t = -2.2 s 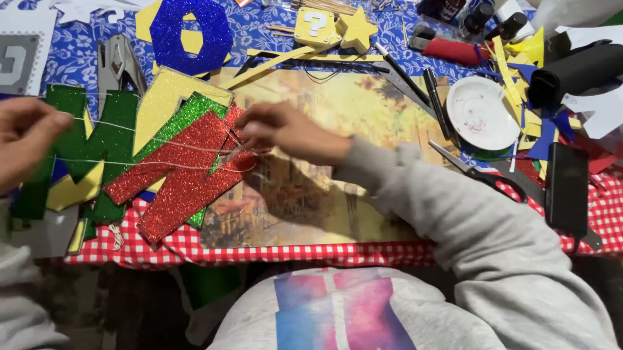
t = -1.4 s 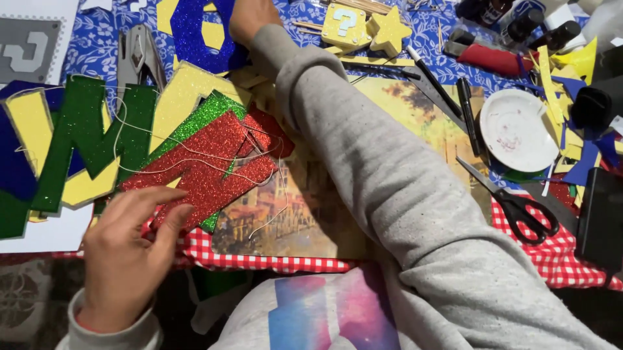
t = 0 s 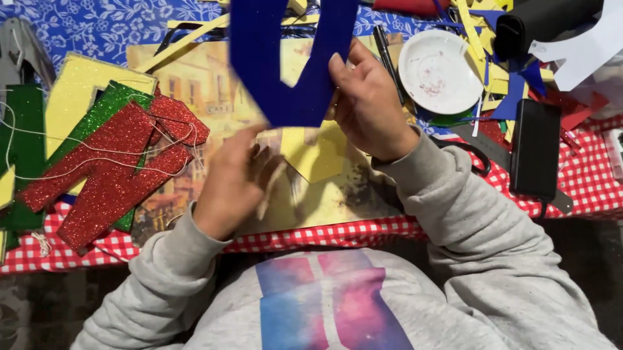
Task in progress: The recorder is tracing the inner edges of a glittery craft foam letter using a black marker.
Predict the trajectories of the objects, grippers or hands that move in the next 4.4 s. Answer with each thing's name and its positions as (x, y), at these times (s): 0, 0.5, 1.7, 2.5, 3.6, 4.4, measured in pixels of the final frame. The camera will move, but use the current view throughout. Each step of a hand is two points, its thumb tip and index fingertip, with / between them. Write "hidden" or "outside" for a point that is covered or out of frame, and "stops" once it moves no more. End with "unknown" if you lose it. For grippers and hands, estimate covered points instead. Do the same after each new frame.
blue glitter foam letter O: (292, 47) (383, 34) (343, 119) (316, 154) (316, 153) (305, 146)
yellow glitter foam letter S: (310, 131) (295, 122) (227, 83) stops
left hand: (265, 153)/(265, 124) (299, 185)/(282, 135) (329, 197)/(326, 162) (279, 166)/(288, 172) (333, 242)/(332, 217) (301, 258)/(279, 250)
right hand: (337, 58)/(323, 53) (367, 40)/(346, 46) (334, 171)/(330, 183) (310, 202)/(306, 212) (317, 205)/(309, 214) (385, 71)/(395, 69)

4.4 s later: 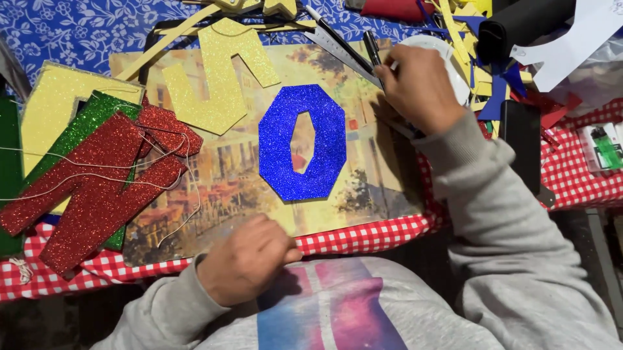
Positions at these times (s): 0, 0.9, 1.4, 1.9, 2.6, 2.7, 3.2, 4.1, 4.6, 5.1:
blue glitter foam letter O: (303, 142) (303, 142) (303, 142) (303, 151) (297, 154) stops
black marker: (378, 62) (356, 195) (340, 294) (295, 108) (299, 166) (297, 164) (291, 165) (286, 133) (286, 145) (284, 139)
black marker cap: hidden hidden (330, 292) (349, 231) (350, 256) stops
left hand: (302, 260)/(280, 254) (270, 226)/(282, 201) (316, 301)/(297, 303) (332, 247)/(340, 221) (338, 256)/(330, 245) (340, 256)/(330, 247) (343, 256)/(328, 249) stops
right hand: (378, 66)/(388, 65) (339, 183)/(322, 165) (367, 308)/(356, 286) (375, 86)/(294, 92) (303, 190)/(303, 183) (301, 189)/(303, 183) (301, 189)/(304, 184) (296, 169)/(301, 166) (300, 171)/(302, 168) (300, 163)/(307, 163)

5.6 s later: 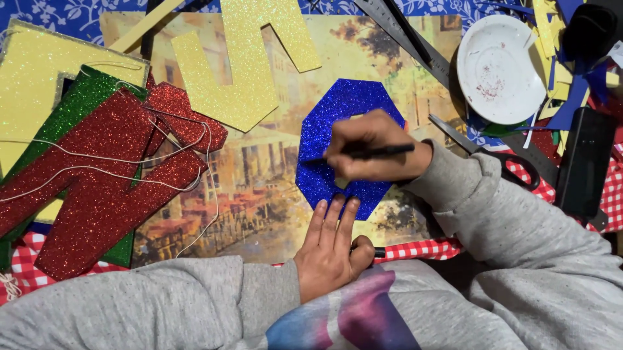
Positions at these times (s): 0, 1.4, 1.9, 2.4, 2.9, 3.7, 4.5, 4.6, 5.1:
blue glitter foam letter O: (349, 150) (349, 150) (349, 150) (349, 150) (349, 150) (351, 183) (349, 178) stops
black marker: (360, 154) (360, 148) (364, 142) (358, 127) (388, 117) (375, 140) (365, 162) (363, 169) (367, 155)
black marker cap: (375, 253) (375, 253) (375, 253) (374, 252) (373, 251) (378, 257) (367, 241) stops
left hand: (366, 246)/(351, 243) (365, 247)/(352, 244) (365, 248)/(352, 244) (365, 246)/(350, 244) (364, 247)/(351, 241) (366, 247)/(364, 236) (368, 268)/(348, 231) stops
right hand: (336, 156)/(340, 154) (334, 166)/(336, 162) (330, 157)/(334, 154) (332, 137)/(334, 135) (353, 113)/(359, 114) (347, 147)/(349, 142) (334, 171)/(341, 163) (335, 173)/(342, 164) (338, 162)/(347, 155)

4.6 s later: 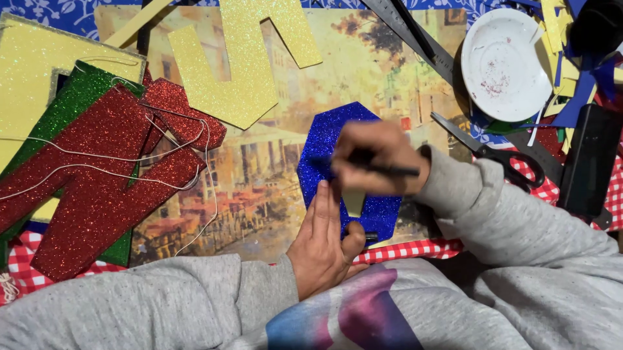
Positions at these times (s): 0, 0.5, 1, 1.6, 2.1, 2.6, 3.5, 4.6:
black marker: (365, 166) (369, 152) (374, 133) (372, 139) (365, 159) (356, 173) (363, 162) (354, 182)
right hand: (336, 171)/(343, 162) (340, 159)/(349, 152) (342, 148)/(351, 141) (345, 153)/(349, 148) (334, 167)/(342, 158) (337, 170)/(338, 162) (335, 177)/(344, 167) (331, 182)/(340, 171)

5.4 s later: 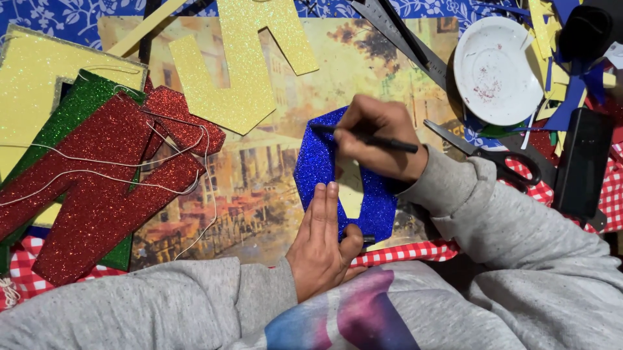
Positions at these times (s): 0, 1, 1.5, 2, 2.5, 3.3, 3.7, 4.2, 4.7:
blue glitter foam letter O: (347, 178) (363, 176) (361, 172) stops
black marker: (364, 138) (346, 133) (363, 174) (363, 159) (360, 154) (357, 166) (360, 151) (361, 147) (356, 143)
right hand: (338, 140)/(346, 137) (337, 162)/(325, 132) (342, 181)/(338, 172) (340, 171)/(336, 163) (338, 166)/(335, 159) (334, 174)/(334, 166) (338, 160)/(337, 155) (334, 163)/(335, 157) (336, 154)/(336, 150)

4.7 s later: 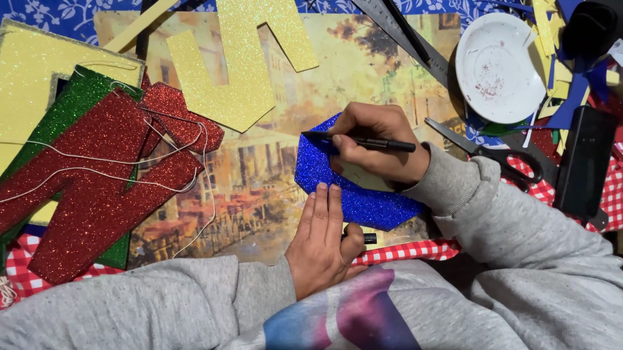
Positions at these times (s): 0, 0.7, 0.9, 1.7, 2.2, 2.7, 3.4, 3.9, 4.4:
blue glitter foam letter O: (364, 171) (364, 171) (364, 171) (364, 171) (364, 171) (350, 153) (362, 153) stops
black marker: (359, 141) (361, 162) (355, 174) (359, 162) (360, 142) (380, 112) (364, 176) (361, 166) (358, 159)
right hand: (338, 152)/(338, 147) (340, 173)/(338, 167) (340, 175)/(336, 168) (338, 168)/(339, 162) (338, 151)/(337, 146) (357, 119)/(358, 94) (343, 183)/(341, 170) (338, 179)/(340, 171) (336, 175)/(338, 167)

